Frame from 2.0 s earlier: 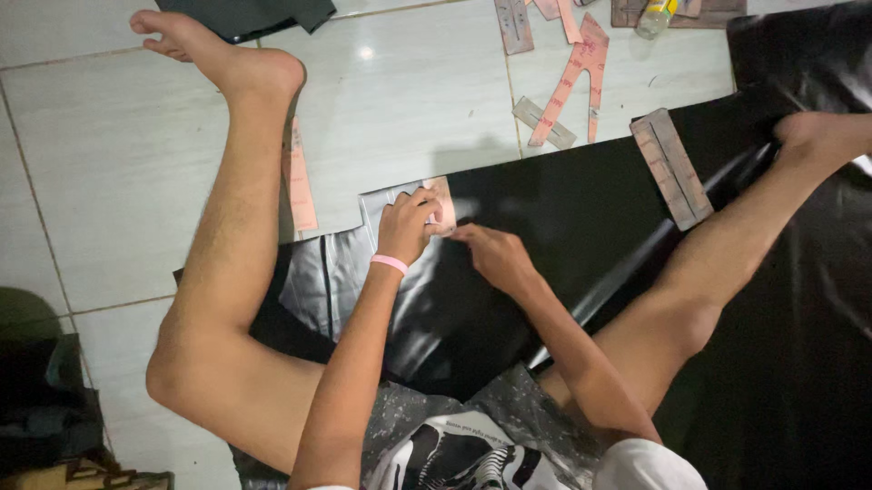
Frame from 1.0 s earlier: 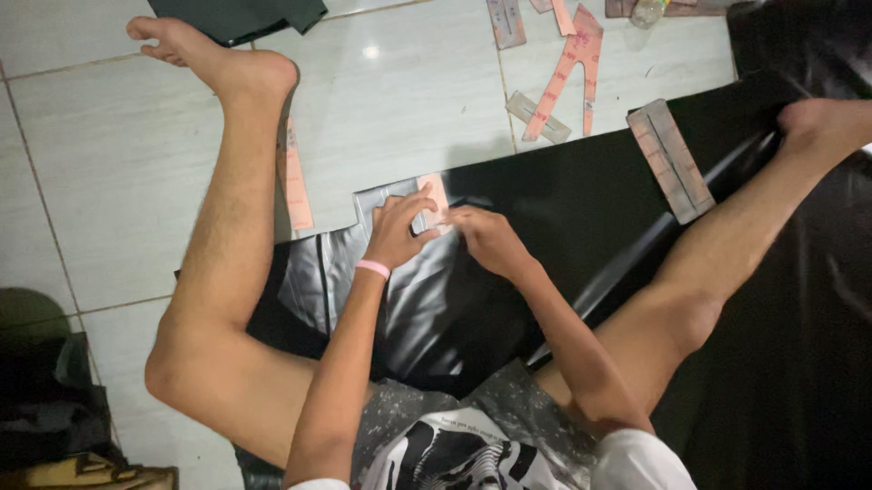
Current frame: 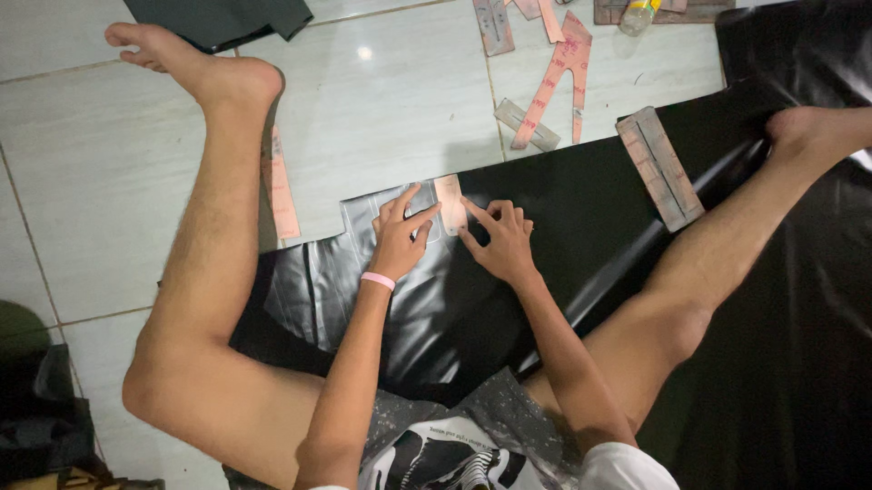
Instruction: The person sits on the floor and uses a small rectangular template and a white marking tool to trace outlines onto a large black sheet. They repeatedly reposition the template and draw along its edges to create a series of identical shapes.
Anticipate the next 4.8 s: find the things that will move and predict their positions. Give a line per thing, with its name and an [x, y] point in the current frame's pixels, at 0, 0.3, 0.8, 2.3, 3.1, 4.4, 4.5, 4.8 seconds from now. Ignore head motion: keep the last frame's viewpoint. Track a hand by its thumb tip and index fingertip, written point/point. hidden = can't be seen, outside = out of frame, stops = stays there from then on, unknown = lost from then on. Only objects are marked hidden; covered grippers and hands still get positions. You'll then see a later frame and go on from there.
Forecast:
small pink rectangular template: [451, 204] [450, 203] [450, 200] [455, 203] [456, 205] [488, 197] stops
thin white marking tool: hidden hidden hidden hidden [476, 230] [512, 212] stops
left hand: [428, 227]/[441, 211] [433, 226]/[440, 209] [466, 223]/[461, 201] [448, 228]/[453, 205] [457, 238]/[454, 211] [489, 233]/[488, 199] stops
right hand: [460, 235]/[464, 202] [460, 234]/[464, 202] [453, 234]/[451, 230] [489, 201]/[472, 186] [491, 236]/[483, 225] [542, 209]/[526, 209] stops

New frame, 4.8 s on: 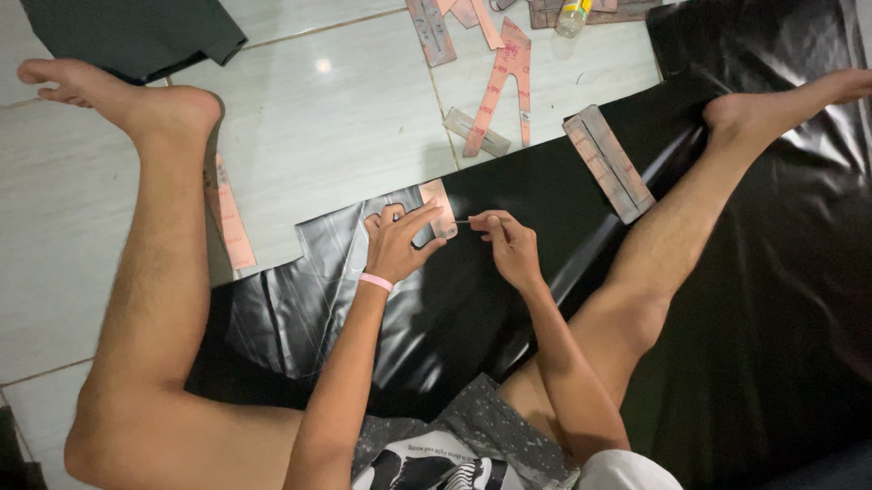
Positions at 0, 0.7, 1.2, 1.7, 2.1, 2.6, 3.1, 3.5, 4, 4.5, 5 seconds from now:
small pink rectangular template: [439, 208] [439, 205] [435, 208] [435, 203] [437, 205] [439, 207] [440, 206] [466, 200] stops
thin white marking tool: [465, 222] hidden hidden [428, 177] [445, 200] [465, 228] [455, 231] [493, 213] [494, 210] [496, 203] [491, 177]
left hand: [444, 245]/[440, 211] [482, 229]/[469, 209] [472, 233]/[472, 204] [440, 227]/[438, 211] [441, 229]/[433, 221] [442, 233]/[434, 223] [445, 242]/[438, 206] [471, 234]/[466, 201] [477, 229]/[472, 199] [476, 227]/[471, 200] [487, 212]/[479, 201]
right hand: [491, 215]/[477, 216] [453, 234]/[441, 234] [437, 195]/[424, 183] [447, 179]/[437, 175] [469, 211]/[455, 203] [479, 235]/[469, 230] [471, 237]/[459, 228] [519, 209]/[507, 210] [523, 205]/[510, 206] [525, 202]/[511, 203] [512, 184]/[502, 182]

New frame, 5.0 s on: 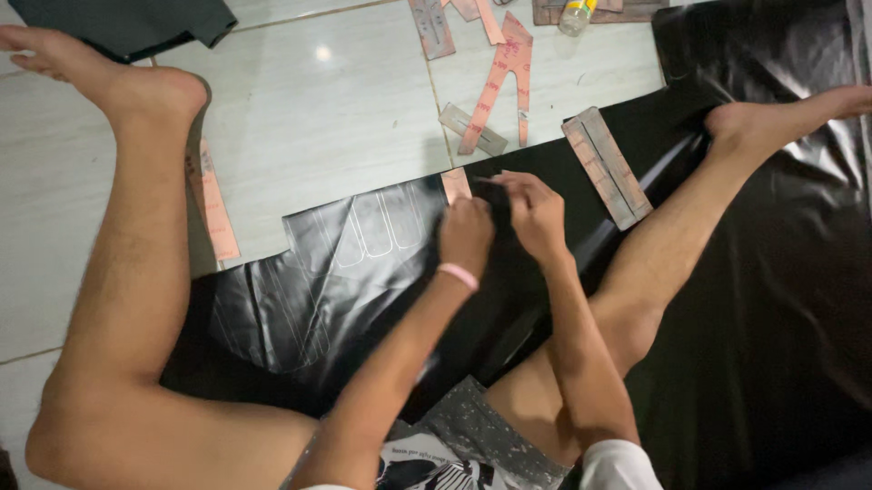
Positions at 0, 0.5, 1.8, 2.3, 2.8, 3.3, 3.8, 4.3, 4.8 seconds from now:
small pink rectangular template: [459, 195] [456, 193] [463, 196] [466, 196] [480, 197] [498, 189] [498, 188] [497, 186] [483, 187]
thin white marking tool: [486, 180] hidden [472, 229] [488, 218] [505, 212] [526, 210] [528, 210] [526, 208] hidden
left hand: [481, 214]/[473, 203] [501, 228]/[494, 207] [465, 215]/[459, 208] [467, 232]/[465, 199] [484, 232]/[488, 196] [498, 223]/[498, 187] [498, 222]/[499, 186] [498, 222]/[500, 183] [528, 218]/[516, 201]
right hand: [507, 188]/[498, 185] [469, 219]/[462, 217] [491, 235]/[479, 226] [505, 226]/[494, 219] [528, 216]/[516, 213] [555, 210]/[542, 206] [557, 209]/[544, 206] [555, 208]/[543, 205] [510, 220]/[503, 220]

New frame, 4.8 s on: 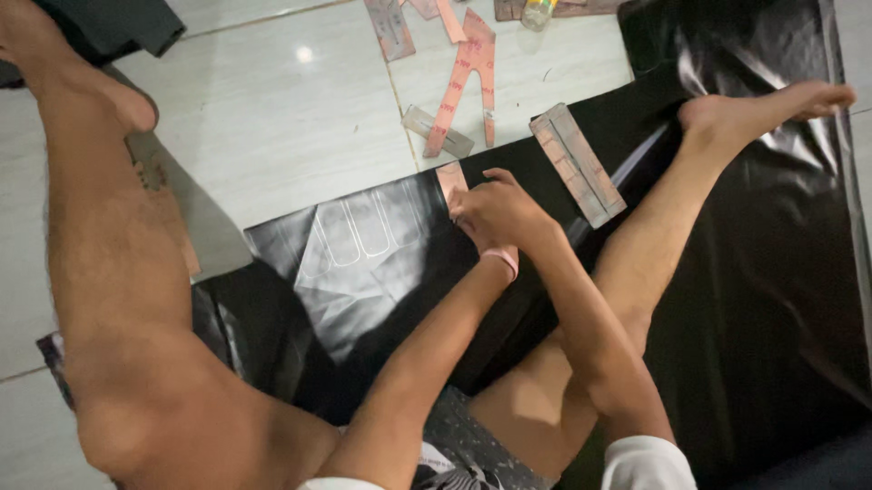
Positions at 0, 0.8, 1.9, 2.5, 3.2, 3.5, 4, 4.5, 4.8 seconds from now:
small pink rectangular template: [454, 189] [455, 186] [464, 194] [475, 192] [494, 182] [493, 183] [492, 183] [486, 175] [480, 183]
thin white marking tool: hidden hidden [488, 216] [511, 195] hidden hidden hidden hidden hidden
left hand: [500, 219]/[487, 203] [470, 207]/[465, 199] [465, 225]/[461, 206] [480, 228]/[481, 193] [471, 213]/[470, 186] [472, 212]/[480, 186] [471, 212]/[479, 187] [503, 193]/[489, 173] [491, 207]/[496, 194]
right hand: [473, 226]/[466, 226] [483, 162]/[468, 158] [504, 217]/[493, 215] [535, 196]/[522, 193] [504, 212]/[510, 176] [496, 214]/[505, 178] [495, 216]/[504, 180] [511, 196]/[522, 163] [514, 196]/[505, 191]

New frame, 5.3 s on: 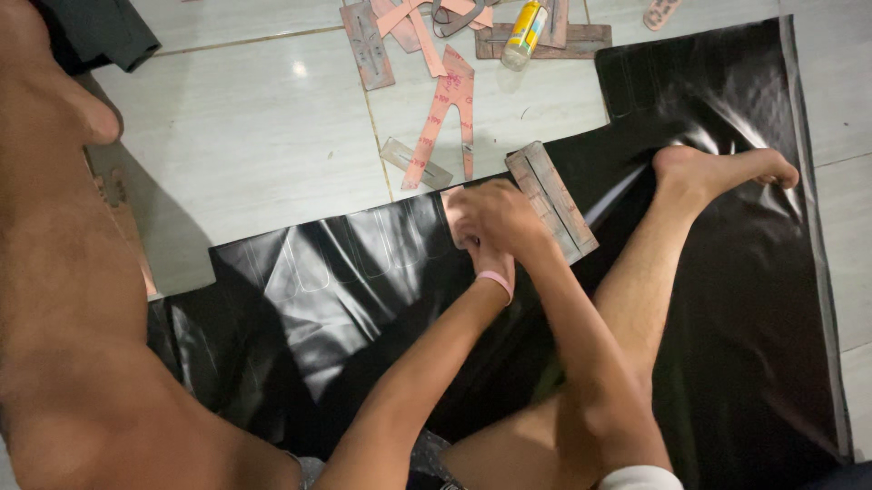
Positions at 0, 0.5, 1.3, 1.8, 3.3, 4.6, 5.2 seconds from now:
small pink rectangular template: [455, 215] [459, 210] [465, 217] [466, 217] [497, 210] [481, 202] [483, 205]
thin white marking tool: hidden [476, 181] [491, 239] [485, 242] hidden hidden hidden
left hand: [469, 243]/[473, 228] [482, 231]/[475, 222] [460, 240]/[461, 235] [470, 255]/[457, 234] [474, 240]/[483, 212] [514, 240]/[508, 216] [503, 236]/[503, 218]
right hand: [463, 228]/[458, 212] [495, 185]/[485, 181] [511, 246]/[497, 236] [501, 248]/[484, 239] [509, 240]/[509, 207] [508, 229]/[502, 232] [496, 207]/[486, 175]

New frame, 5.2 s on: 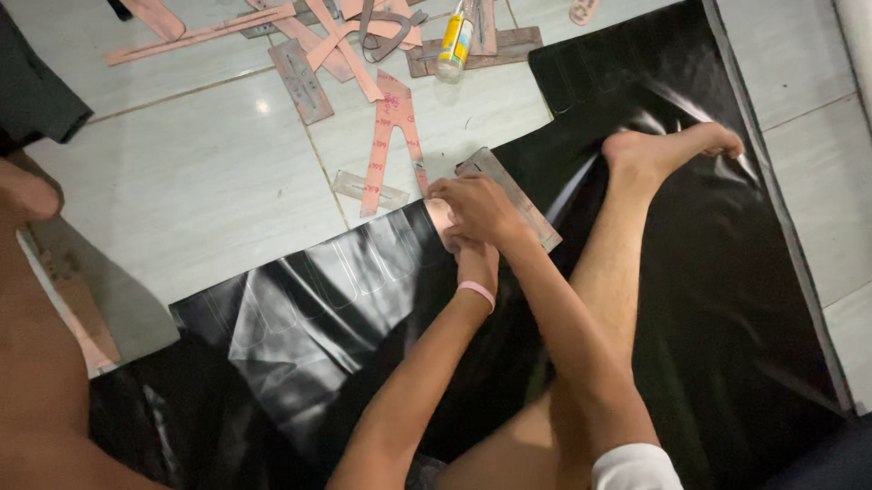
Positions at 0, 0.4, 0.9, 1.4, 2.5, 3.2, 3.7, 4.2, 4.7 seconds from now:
small pink rectangular template: [441, 220] [442, 215] [448, 221] [450, 219] [481, 213] [479, 209] [479, 210] [470, 207] [470, 207]
thin white marking tool: hidden [453, 185] [466, 253] [475, 239] hidden hidden hidden hidden hidden
large gray-pink slotted template: [510, 203] [510, 203] [510, 203] [510, 203] [538, 170] stops
left hand: [466, 249]/[464, 230] [467, 241]/[461, 236] [451, 241]/[451, 232] [455, 255]/[452, 232] [481, 242]/[494, 217] [453, 236]/[465, 211] [453, 235]/[466, 211] [484, 226]/[479, 205] [477, 237]/[482, 218]
right hand: [447, 223]/[431, 194] [470, 186]/[462, 181] [490, 262]/[471, 253] [500, 246]/[483, 239] [506, 213]/[511, 192] [492, 235]/[488, 200] [493, 234]/[487, 200] [523, 184]/[531, 166] [490, 237]/[484, 234]

